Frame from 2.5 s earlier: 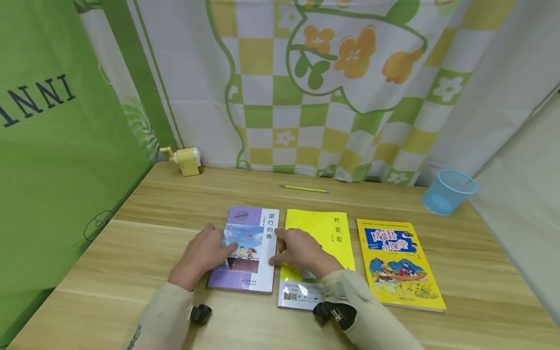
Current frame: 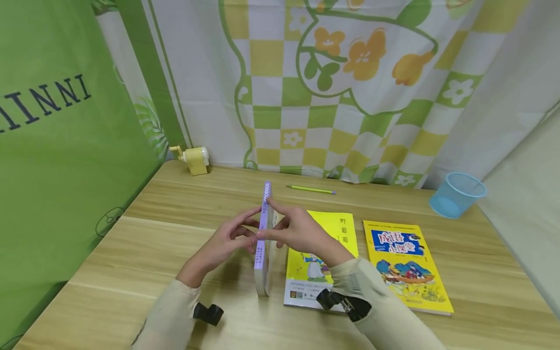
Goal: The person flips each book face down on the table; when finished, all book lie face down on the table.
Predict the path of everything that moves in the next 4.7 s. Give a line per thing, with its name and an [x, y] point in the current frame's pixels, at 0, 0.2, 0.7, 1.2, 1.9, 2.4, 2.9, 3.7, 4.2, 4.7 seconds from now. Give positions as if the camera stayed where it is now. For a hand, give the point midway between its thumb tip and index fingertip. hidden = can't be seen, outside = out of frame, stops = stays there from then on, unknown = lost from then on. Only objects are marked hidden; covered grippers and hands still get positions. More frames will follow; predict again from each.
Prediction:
purple book: [264, 239] [265, 239] [283, 240] [260, 244] [244, 247] stops
left hand: [264, 222] [266, 222] [275, 238] [254, 239] [238, 243] [239, 242] [257, 239] [296, 258] [298, 263] [303, 259]
right hand: [266, 215] [268, 215] [296, 218] [288, 234] [274, 242] [275, 242] [331, 242] [352, 253] stops

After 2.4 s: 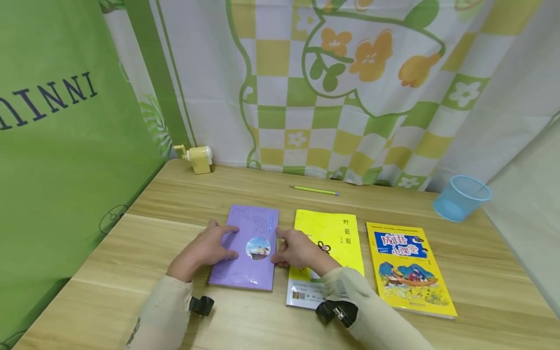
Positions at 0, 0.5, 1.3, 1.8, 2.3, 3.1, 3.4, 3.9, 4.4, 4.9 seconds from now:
yellow and white book with a cartoon girl: [326, 259] [326, 259] [326, 259] [327, 261] [327, 258] [320, 246] [321, 246] [331, 249] [337, 252] [337, 251]
left hand: [242, 242] [260, 238] [299, 259] [301, 263] [306, 259] [329, 226] [331, 226] [333, 241] [335, 249] [321, 253]
right hand: [278, 242] [334, 243] [355, 254] [356, 252] [357, 252] [325, 252] [329, 243] [344, 220] [358, 224] [371, 237]

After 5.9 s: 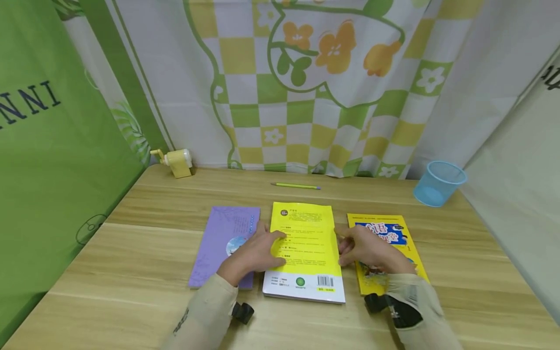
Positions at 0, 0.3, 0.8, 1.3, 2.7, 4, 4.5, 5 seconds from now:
golden yellow book with a blue title panel: [388, 255] [388, 255] [388, 255] [388, 255] [386, 255] [379, 240] [387, 241] [389, 241]
left hand: [289, 248] [290, 248] [294, 240] [339, 256] [354, 267] [385, 230] [388, 232] [389, 237]
right hand: [338, 244] [339, 246] [346, 239] [403, 241] [410, 247] [382, 248] [394, 218] [395, 220]

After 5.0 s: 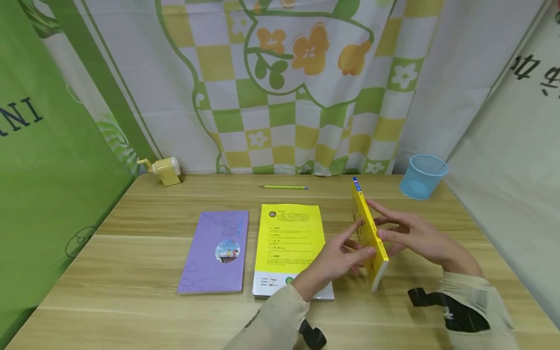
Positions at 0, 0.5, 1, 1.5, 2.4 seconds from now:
golden yellow book with a blue title panel: [369, 235] [373, 235] [375, 235] [372, 238] [375, 248]
left hand: [371, 231] [374, 239] [375, 239] [365, 246] [363, 255]
right hand: [376, 214] [380, 218] [381, 219] [396, 223] [406, 249]

